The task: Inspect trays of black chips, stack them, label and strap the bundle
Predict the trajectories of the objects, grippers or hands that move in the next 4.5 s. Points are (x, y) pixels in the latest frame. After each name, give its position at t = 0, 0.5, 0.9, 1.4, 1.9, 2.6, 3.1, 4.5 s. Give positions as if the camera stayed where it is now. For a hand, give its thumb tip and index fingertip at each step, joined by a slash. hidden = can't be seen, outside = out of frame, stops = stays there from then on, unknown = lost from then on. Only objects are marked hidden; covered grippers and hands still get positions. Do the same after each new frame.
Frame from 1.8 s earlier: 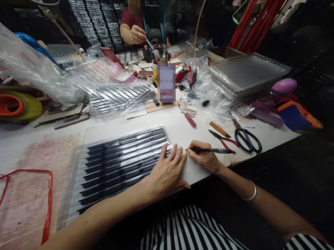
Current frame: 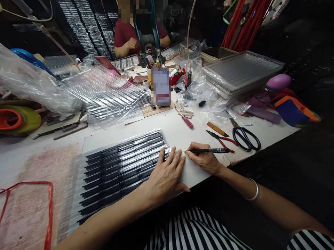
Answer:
black pen: (207, 151) (208, 150) (211, 141) (212, 149) (210, 153) (211, 153) stops
right hand: (187, 152)/(190, 156) (189, 150)/(192, 155) (192, 146)/(194, 147) (191, 151)/(193, 154) (190, 152)/(193, 157) (192, 151)/(195, 156) stops

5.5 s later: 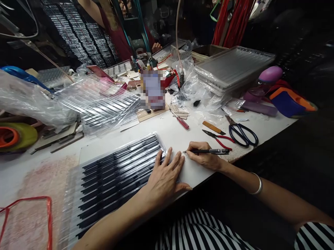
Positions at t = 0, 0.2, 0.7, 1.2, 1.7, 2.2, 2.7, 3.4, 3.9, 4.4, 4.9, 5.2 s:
black pen: (207, 151) (210, 149) (209, 151) (209, 151) (212, 145) (211, 150) (211, 150) (211, 149) (212, 149) (212, 149) (212, 149) (216, 143)
right hand: (188, 152)/(192, 156) (190, 150)/(194, 154) (190, 151)/(194, 155) (190, 151)/(194, 156) (192, 148)/(196, 152) (191, 150)/(195, 155) (191, 150)/(195, 155) (192, 148)/(195, 154) (192, 149)/(195, 154) (192, 149)/(195, 154) (192, 150)/(196, 154) (194, 142)/(194, 143)

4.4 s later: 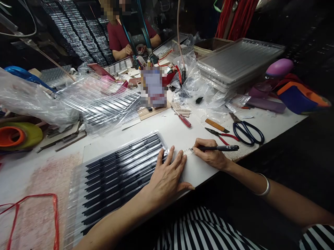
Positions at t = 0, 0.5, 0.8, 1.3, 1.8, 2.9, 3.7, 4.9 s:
black pen: (215, 148) (215, 148) (219, 142) (209, 154) (207, 156) (208, 156) (210, 154) (212, 147)
right hand: (195, 148)/(198, 153) (195, 148)/(199, 153) (196, 140)/(196, 142) (187, 156)/(190, 160) (187, 156)/(192, 161) (188, 156)/(193, 161) (190, 155)/(193, 160) (192, 152)/(196, 156)

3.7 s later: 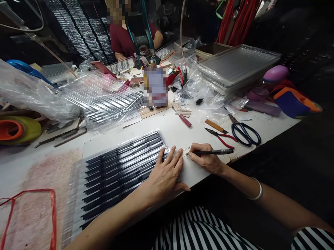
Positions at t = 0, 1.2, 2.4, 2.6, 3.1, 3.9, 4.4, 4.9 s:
black pen: (210, 152) (211, 145) (211, 148) (212, 148) (214, 147) (215, 147) (203, 120) (209, 124)
right hand: (190, 153)/(193, 158) (192, 150)/(196, 154) (192, 151)/(197, 155) (193, 151)/(198, 154) (194, 150)/(199, 154) (196, 149)/(201, 153) (203, 123)/(209, 124) (188, 143)/(189, 145)

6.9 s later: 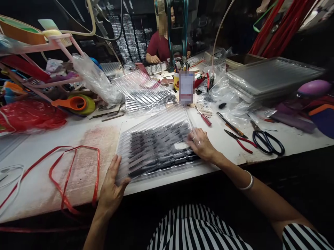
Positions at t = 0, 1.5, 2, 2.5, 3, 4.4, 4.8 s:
clear plastic tray of black chips: (157, 148) (159, 149) (162, 150) (168, 153) stops
left hand: (130, 176)/(120, 156) (131, 150)/(125, 143) (157, 148)/(153, 135) (197, 157)/(184, 132) (178, 150)/(174, 136) (153, 173)/(146, 146) (157, 173)/(147, 146)
right hand: (188, 140)/(187, 141) (187, 147)/(184, 134) (194, 144)/(186, 136) (195, 144)/(189, 135) (194, 146)/(189, 138) (191, 150)/(189, 138) (191, 150)/(189, 138)

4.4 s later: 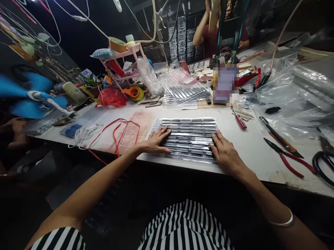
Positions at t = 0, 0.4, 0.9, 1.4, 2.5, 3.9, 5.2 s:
small white paper label: (200, 143) (200, 143) (200, 143) (200, 143) outside outside outside
clear plastic tray of black chips: (185, 139) (185, 139) (185, 139) (185, 138) (299, 226) outside outside
left hand: (171, 152)/(171, 131) (173, 153)/(171, 130) (173, 149)/(171, 131) (166, 138)/(167, 129) unknown
right hand: (210, 144)/(212, 134) (211, 145)/(212, 134) (211, 145)/(212, 134) (211, 144)/(212, 134) outside outside outside

